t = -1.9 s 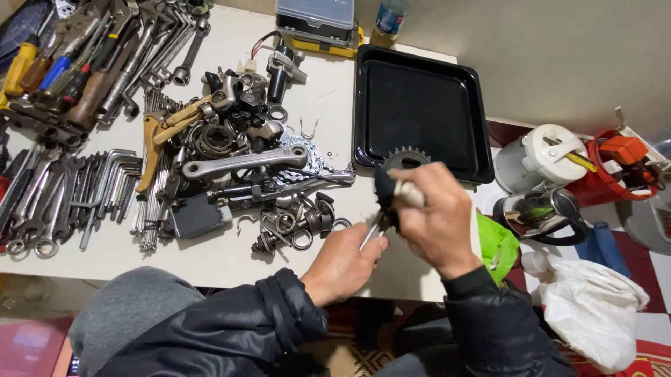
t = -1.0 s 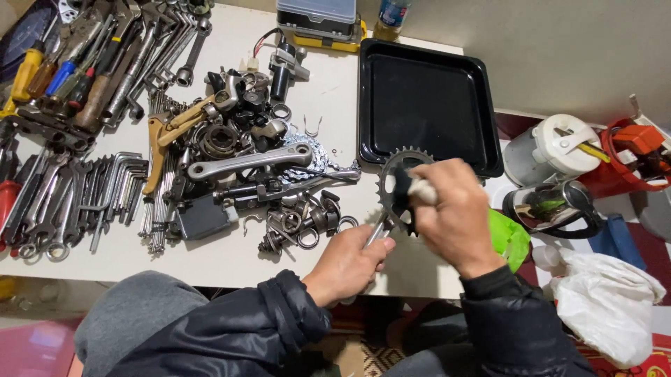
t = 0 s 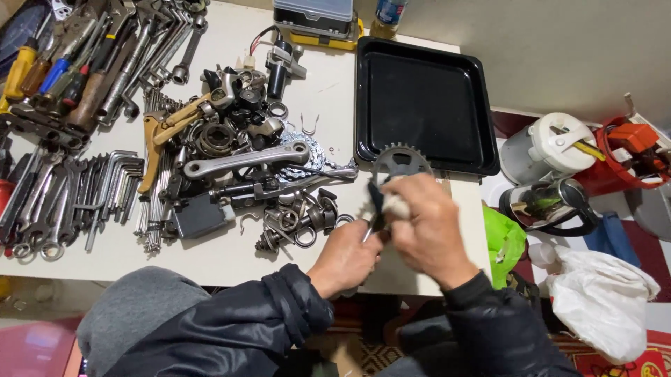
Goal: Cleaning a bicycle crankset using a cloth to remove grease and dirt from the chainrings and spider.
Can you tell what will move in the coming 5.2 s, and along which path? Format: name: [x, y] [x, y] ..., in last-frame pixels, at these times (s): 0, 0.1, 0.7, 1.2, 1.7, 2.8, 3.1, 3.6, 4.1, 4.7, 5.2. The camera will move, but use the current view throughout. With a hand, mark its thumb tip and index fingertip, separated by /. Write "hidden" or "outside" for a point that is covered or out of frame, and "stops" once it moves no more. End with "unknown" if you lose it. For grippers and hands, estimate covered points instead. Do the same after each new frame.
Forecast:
metal crankset with toothed chainring: [399, 178] [398, 177] [404, 179] [398, 176] [389, 157] [393, 177] [398, 179] [394, 177] [388, 174] [376, 164] [387, 169]
black and cream striped cloth: [386, 202] [386, 205] [422, 188] [416, 208] [401, 204] [439, 190] [433, 202] [426, 199] [450, 189] [448, 191] [445, 207]
left hand: [385, 236]/[382, 254] [379, 240]/[377, 259] [388, 228]/[384, 248] [380, 223]/[377, 243] [379, 208]/[379, 230] [378, 225]/[375, 245] [382, 229]/[380, 247] [380, 233]/[375, 249] [382, 233]/[378, 250] [374, 221]/[375, 238] [380, 228]/[376, 245]
right hand: [391, 209]/[381, 190] [387, 210]/[376, 195] [431, 195]/[424, 172] [425, 211]/[410, 197] [404, 210]/[395, 192] [441, 190]/[442, 168] [429, 202]/[431, 172] [423, 203]/[423, 179] [458, 172]/[470, 164] [452, 171]/[448, 162] [444, 194]/[443, 184]

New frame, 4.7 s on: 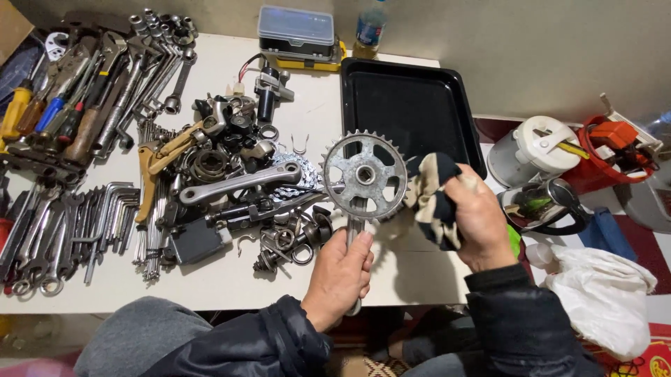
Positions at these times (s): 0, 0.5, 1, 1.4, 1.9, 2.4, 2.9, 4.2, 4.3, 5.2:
metal crankset with toothed chainring: [365, 177] [376, 182] [386, 184] [378, 180] [373, 178] [385, 184] [386, 188] [376, 182] [378, 183] [377, 187]
black and cream striped cloth: [435, 199] [433, 214] [421, 211] [410, 216] [432, 202] [415, 215] [412, 209] [417, 187] [401, 191] [382, 212]
left hand: [366, 233]/[369, 249] [373, 239]/[370, 256] [380, 242]/[377, 256] [375, 238]/[370, 258] [369, 236]/[366, 254] [377, 242]/[370, 261] [376, 246]/[373, 259] [375, 236]/[373, 253] [378, 236]/[373, 252] [370, 237]/[372, 254]
right hand: [437, 179]/[433, 171] [431, 202]/[430, 192] [421, 190]/[425, 193] [397, 199]/[405, 188] [444, 175]/[432, 163] [412, 187]/[419, 185] [398, 192]/[401, 176] [407, 196]/[423, 168] [411, 203]/[401, 182] [411, 232]/[385, 215]

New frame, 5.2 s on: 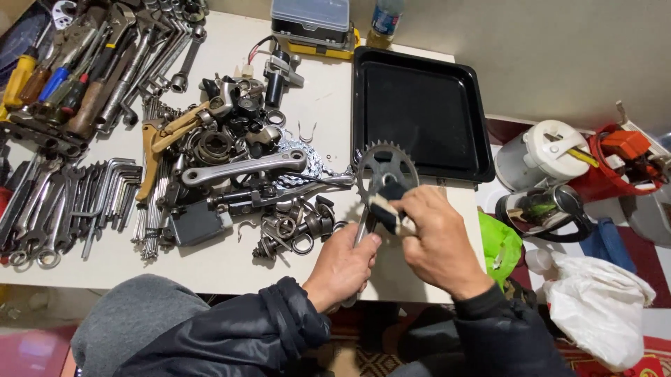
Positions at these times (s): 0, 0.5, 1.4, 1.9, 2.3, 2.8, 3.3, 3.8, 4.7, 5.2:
metal crankset with toothed chainring: [385, 182] [391, 183] [389, 189] [389, 199] [391, 198] [387, 203] [393, 207] [394, 212] stops
black and cream striped cloth: [388, 207] [393, 193] [402, 211] [392, 189] [397, 187] [387, 187] [409, 176] [402, 177] [421, 176] [414, 177]
left hand: [374, 233]/[375, 250] [381, 237]/[381, 255] [377, 241]/[375, 255] [374, 248]/[369, 263] [378, 248]/[370, 254] [374, 251]/[368, 264] [379, 253]/[367, 266] [375, 250]/[361, 264] [381, 260]/[373, 276] [378, 258]/[371, 272]
right hand: [416, 230]/[391, 211] [408, 205]/[387, 189] [420, 221]/[400, 202] [395, 199]/[392, 185] [400, 193]/[396, 182] [397, 192]/[389, 180] [410, 176]/[411, 167] [411, 177]/[401, 163] [439, 182]/[425, 166] [432, 177]/[414, 164]

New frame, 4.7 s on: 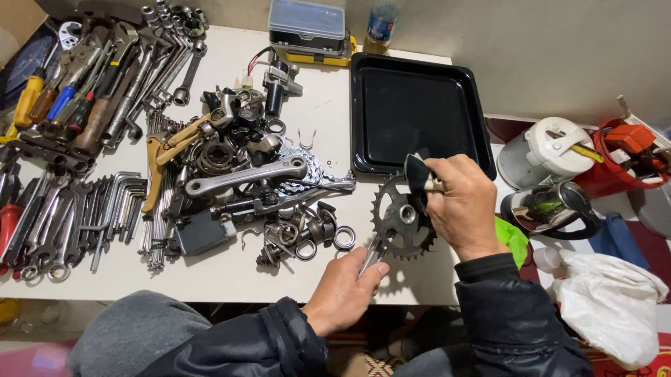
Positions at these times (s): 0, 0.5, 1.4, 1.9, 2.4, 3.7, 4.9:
metal crankset with toothed chainring: [404, 216] [400, 214] [405, 212] [397, 207] [398, 201] [395, 187] [371, 171]
black and cream striped cloth: [420, 178] [413, 179] [440, 198] [434, 195] [447, 196] [440, 197] [429, 204]
left hand: [383, 263]/[376, 278] [380, 260]/[374, 274] [385, 262]/[373, 278] [379, 260]/[373, 273] [381, 254]/[374, 269] [385, 244]/[379, 261] [367, 220]/[368, 251]
right hand: [438, 183]/[424, 168] [431, 178]/[412, 166] [440, 191]/[430, 173] [426, 191]/[423, 169] [442, 189]/[442, 173] [435, 184]/[443, 182] [420, 175]/[421, 177]

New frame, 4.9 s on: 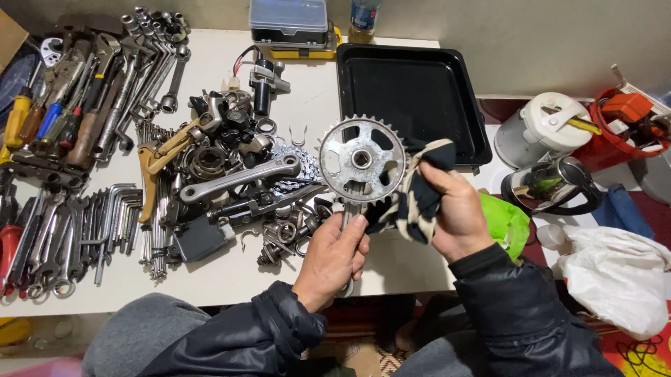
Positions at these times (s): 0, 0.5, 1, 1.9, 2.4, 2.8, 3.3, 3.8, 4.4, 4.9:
metal crankset with toothed chainring: [362, 161] [369, 161] [368, 166] [375, 169] [373, 167] [374, 166] [380, 173] [382, 173] [386, 185] [394, 200]
black and cream striped cloth: [421, 190] [408, 197] [411, 198] [402, 185] [394, 201] [376, 196] [366, 199] [356, 206] [375, 185] [400, 175]
left hand: [361, 210]/[365, 241] [365, 215]/[367, 241] [365, 217]/[363, 244] [351, 211]/[369, 223] [348, 211]/[367, 222] [350, 210]/[369, 228] [358, 217]/[372, 242] [357, 225]/[369, 238] [362, 225]/[374, 241] [371, 232]/[381, 246]
right hand: [410, 161]/[411, 163] [398, 176]/[403, 172] [399, 170]/[404, 173] [407, 189]/[405, 168] [390, 213]/[392, 189] [368, 203]/[374, 185] [353, 204]/[360, 187] [371, 219]/[350, 198] [386, 192]/[366, 179] [402, 174]/[398, 168]

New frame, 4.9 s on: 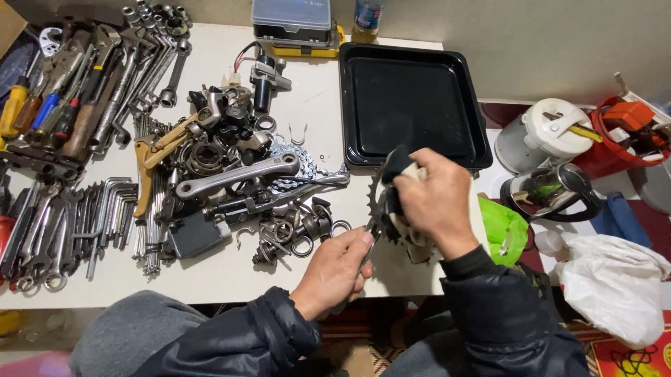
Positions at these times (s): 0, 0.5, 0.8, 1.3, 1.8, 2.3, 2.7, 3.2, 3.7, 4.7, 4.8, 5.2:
metal crankset with toothed chainring: [394, 203] [389, 198] [396, 204] [400, 207] [406, 212] [403, 216] [404, 208] [399, 198] [402, 212] [382, 179] stops
black and cream striped cloth: [401, 178] [382, 190] [422, 177] [412, 174] [427, 177] [402, 185] [428, 178] [440, 221] [423, 187] [469, 175] [475, 173] [427, 194]
left hand: [369, 235]/[380, 249] [370, 237]/[379, 250] [368, 243]/[380, 231] [369, 242]/[377, 254] [373, 246]/[370, 268] [372, 247]/[365, 270] [373, 244]/[372, 264] [367, 235]/[369, 254] [370, 246]/[364, 271] [358, 225]/[368, 241] [359, 226]/[371, 236] [364, 229]/[364, 251]
right hand: [402, 176]/[398, 171] [387, 197]/[379, 182] [424, 172]/[422, 167] [417, 175]/[405, 160] [426, 169]/[422, 160] [425, 178]/[404, 171] [435, 178]/[439, 175] [433, 199]/[436, 198] [438, 180]/[433, 176] [504, 166]/[496, 139] [512, 161]/[501, 134] [423, 188]/[421, 165]

